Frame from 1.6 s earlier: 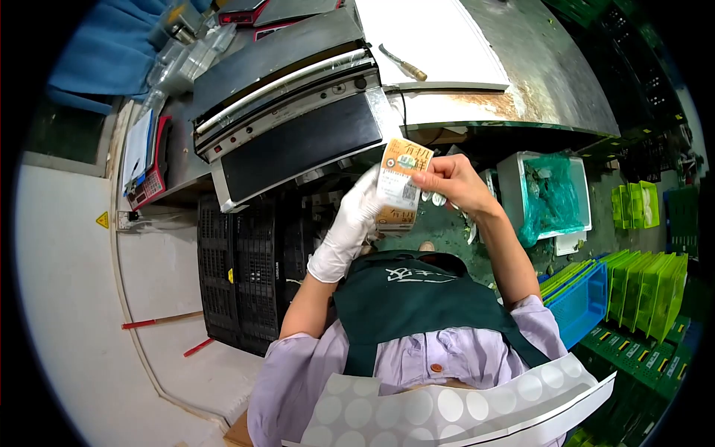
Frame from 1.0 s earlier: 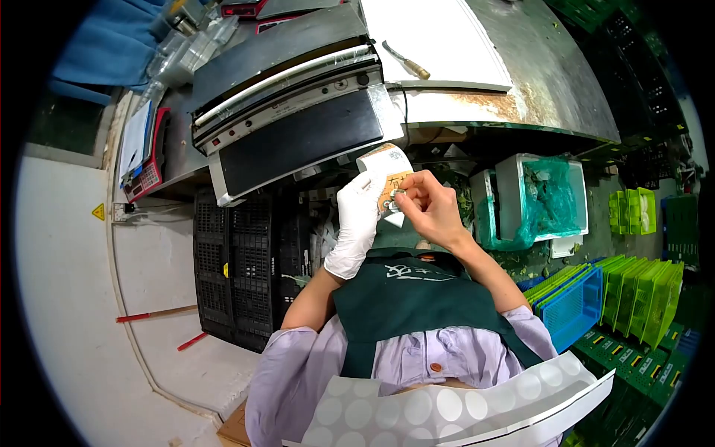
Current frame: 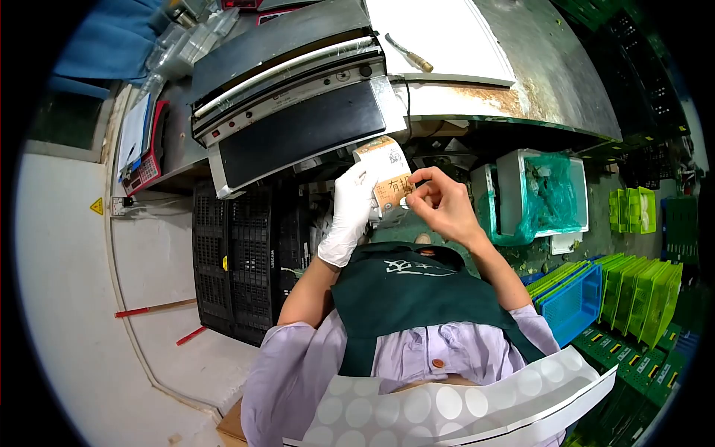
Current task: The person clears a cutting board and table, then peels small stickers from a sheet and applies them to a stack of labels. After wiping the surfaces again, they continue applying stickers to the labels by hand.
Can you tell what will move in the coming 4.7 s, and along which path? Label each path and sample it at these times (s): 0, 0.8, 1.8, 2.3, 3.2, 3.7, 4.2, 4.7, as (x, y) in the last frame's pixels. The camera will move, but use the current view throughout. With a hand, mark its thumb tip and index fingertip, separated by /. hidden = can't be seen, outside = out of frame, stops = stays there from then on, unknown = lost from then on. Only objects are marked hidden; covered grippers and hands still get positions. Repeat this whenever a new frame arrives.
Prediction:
strip of orange and white labels: (387, 173) (402, 184) (419, 173) (406, 195) (428, 176) (341, 135) (386, 169) (375, 166)
white sheet of round stickers: (452, 409) (452, 409) (452, 409) (452, 409) (452, 409) (454, 391) (437, 192) (428, 183)
bunch of small round stickers: (407, 201) (438, 202) (446, 207) (417, 193) hidden hidden hidden hidden
left hand: (376, 169)/(382, 164) (397, 200)/(398, 197) (408, 193)/(410, 179) (402, 180)/(407, 175) (420, 202)/(428, 195) (315, 156)/(310, 141) (393, 197)/(387, 174) (363, 175)/(366, 165)
right hand: (412, 198)/(414, 183) (430, 161)/(427, 173) (425, 169)/(427, 174) (421, 192)/(417, 173) (473, 159)/(465, 159) (602, 324)/(599, 318) (510, 167)/(509, 169) (508, 161)/(503, 169)

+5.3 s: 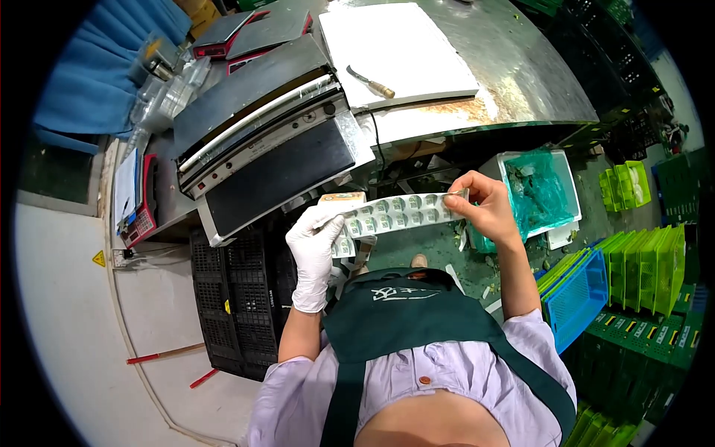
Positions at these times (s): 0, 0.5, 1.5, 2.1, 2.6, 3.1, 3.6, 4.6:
strip of orange and white labels: (341, 201) (328, 194) (350, 201) (338, 196) (263, 278) (345, 209) (374, 205) (364, 186)
white sheet of round stickers: (393, 213) (388, 219) (397, 240) (385, 232) (389, 405) (383, 433) stops
bunch of small round stickers: hidden hidden hidden (460, 179) (481, 168) (474, 149) (392, 171) (424, 235)
left hand: (343, 217)/(340, 208) (322, 206)/(322, 199) (343, 208)/(343, 205) (327, 202)/(330, 204) (190, 350)/(232, 383) (268, 244)/(304, 209) (352, 186)/(359, 167) (348, 180)/(351, 144)
right hand: (446, 200)/(451, 196) (452, 198)/(438, 169) (401, 232)/(419, 233) (467, 147)/(462, 170) (491, 141)/(485, 146) (481, 162)/(484, 139) (387, 210)/(398, 167) (398, 221)/(421, 231)

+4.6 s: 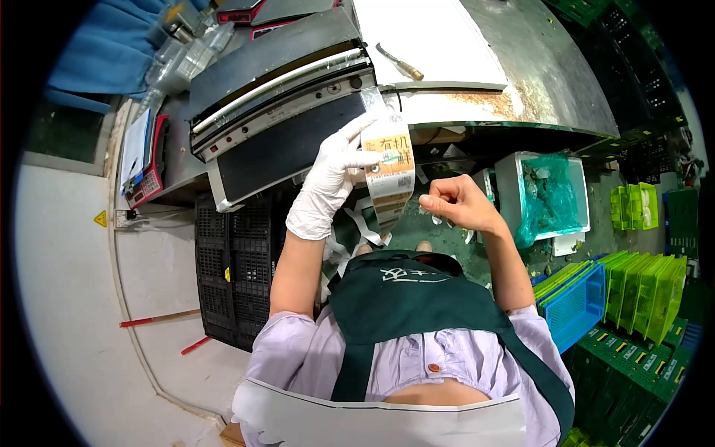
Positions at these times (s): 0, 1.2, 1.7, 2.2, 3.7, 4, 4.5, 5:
strip of orange and white labels: (390, 162) (393, 185) (398, 185) (402, 186) (390, 178) (395, 173) (407, 188) (397, 183)
bunch of small round stickers: (445, 220) (409, 201) (427, 190) (444, 179) (404, 200) (418, 198) (440, 194) (406, 200)
left hand: (376, 153)/(380, 119) (380, 177)/(386, 168) (386, 179)/(390, 170) (393, 200)/(397, 196) (377, 169)/(381, 161) (382, 170)/(384, 163) (399, 199)/(401, 192) (390, 177)/(392, 169)
right hand: (421, 202)/(442, 216) (406, 182)/(409, 196) (398, 186)/(421, 194) (431, 156)/(440, 179) (409, 203)/(414, 189) (412, 192)/(425, 179) (431, 171)/(435, 181) (407, 202)/(415, 195)

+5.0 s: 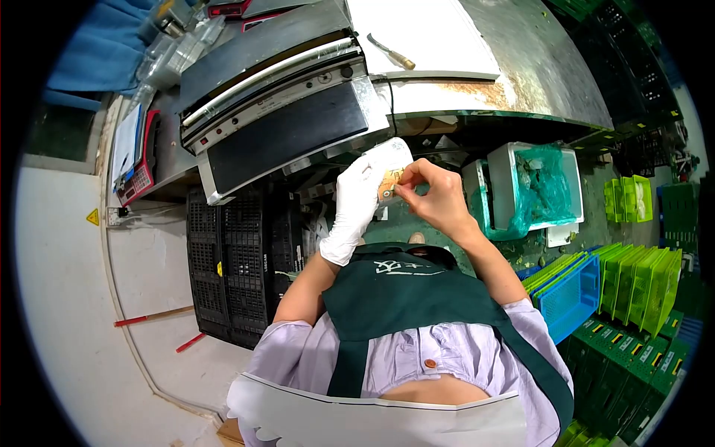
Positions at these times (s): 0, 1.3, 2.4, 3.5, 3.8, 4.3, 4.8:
strip of orange and white labels: (389, 170) (345, 161) (355, 164) (369, 237) (367, 338) (386, 152) (380, 158)
white sheet of round stickers: (378, 421) (368, 389) (395, 175) (461, 259) (512, 395) (469, 419) (469, 419)
bunch of small round stickers: hidden hidden hidden (500, 137) (499, 169) (434, 194) (412, 193)
left hand: (381, 164)/(383, 156) (339, 163)/(343, 151) (358, 168)/(358, 158) (375, 239)/(384, 230) (377, 353)/(404, 345) (371, 162)/(364, 121) (370, 172)/(364, 126)
right hand: (399, 189)/(407, 181) (522, 328)/(501, 330) (418, 181)/(428, 170) (504, 117)/(498, 136) (509, 152)/(500, 172) (439, 180)/(437, 188) (411, 178)/(414, 185)

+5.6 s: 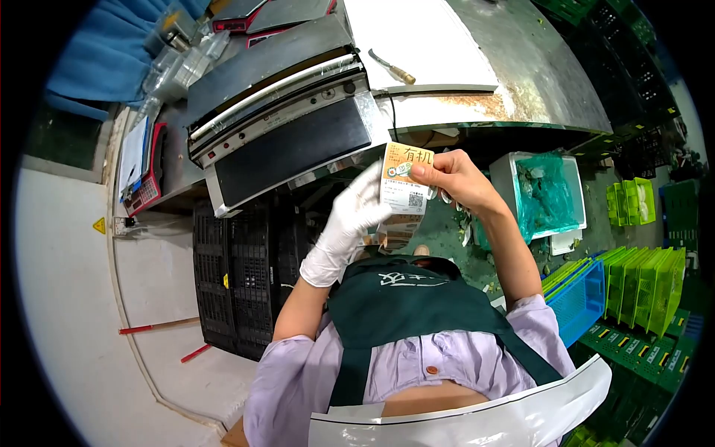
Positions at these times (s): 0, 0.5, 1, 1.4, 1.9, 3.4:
strip of orange and white labels: (406, 180) (384, 192) (393, 184) (395, 193) (387, 191) (395, 185)
bunch of small round stickers: (441, 196) (416, 218) (428, 213) (438, 208) (407, 190) hidden
left hand: (390, 206)/(388, 173) (371, 177)/(378, 169) (380, 177)/(387, 169) (391, 213)/(393, 209) (378, 181)/(382, 174) (389, 189)/(393, 180)
right hand: (412, 168)/(420, 189) (405, 192)/(407, 197) (393, 191)/(420, 169) (419, 176)/(422, 188) (404, 202)/(411, 176) (402, 196)/(413, 189)

